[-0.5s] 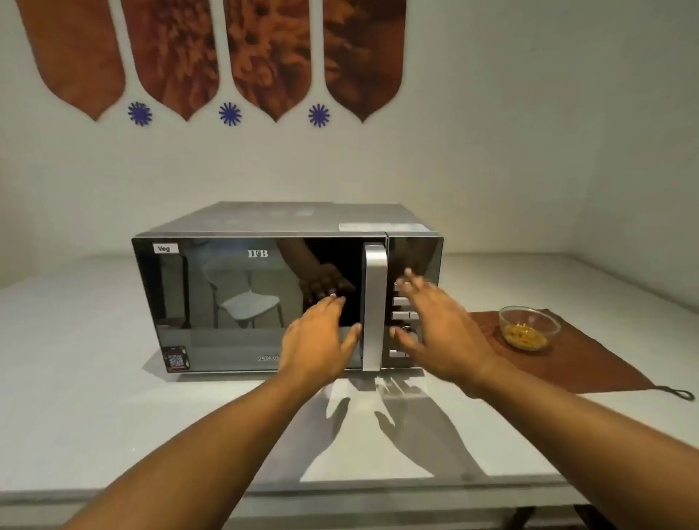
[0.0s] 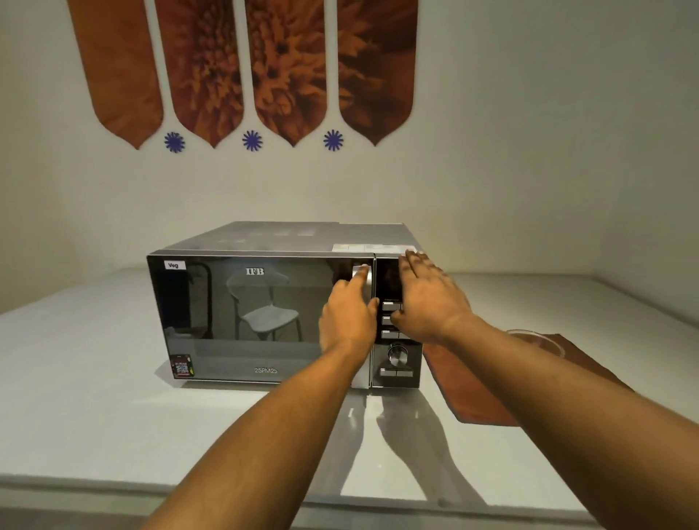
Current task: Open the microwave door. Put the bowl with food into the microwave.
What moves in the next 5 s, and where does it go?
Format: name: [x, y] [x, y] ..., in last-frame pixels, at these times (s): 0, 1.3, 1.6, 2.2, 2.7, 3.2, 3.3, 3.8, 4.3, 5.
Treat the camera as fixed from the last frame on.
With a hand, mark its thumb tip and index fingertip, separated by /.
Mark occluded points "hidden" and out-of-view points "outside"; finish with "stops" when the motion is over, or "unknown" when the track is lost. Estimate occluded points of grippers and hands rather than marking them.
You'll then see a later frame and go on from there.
microwave door with dark glass: [262, 320] [126, 401] [77, 387] stops
glass bowl with yellow food: [535, 343] [535, 343] [535, 343] [526, 351] [448, 363] [336, 379] [312, 353] [294, 313] stops
left hand: [376, 294]/[362, 261] [28, 459]/outside [374, 384]/[349, 345] [426, 429]/[419, 403] [355, 418]/[351, 388] [318, 427]/[311, 350] [312, 394]/[297, 333] [298, 326]/[281, 309] [295, 312]/[276, 299] [297, 312]/[277, 302]
right hand: [388, 308]/[403, 248] [384, 315]/[409, 249] [436, 353]/[456, 309] [508, 361]/[532, 347] unknown

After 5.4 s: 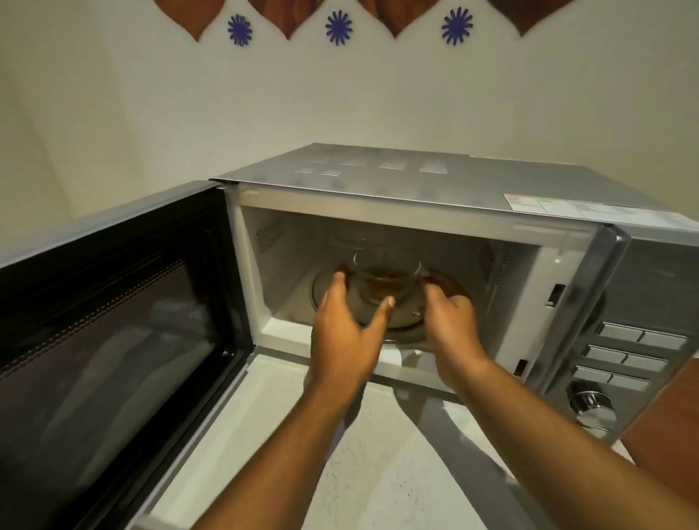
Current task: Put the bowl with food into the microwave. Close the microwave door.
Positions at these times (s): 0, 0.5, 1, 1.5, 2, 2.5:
microwave door with dark glass: [109, 361] [109, 361] [109, 361] [175, 376] [332, 336] [357, 292]
left hand: [391, 302]/[360, 275] outside/[357, 461] unknown
right hand: [420, 282]/[407, 293] outside/[483, 476] outside/[476, 461] outside/[478, 478] outside [664, 353]/outside

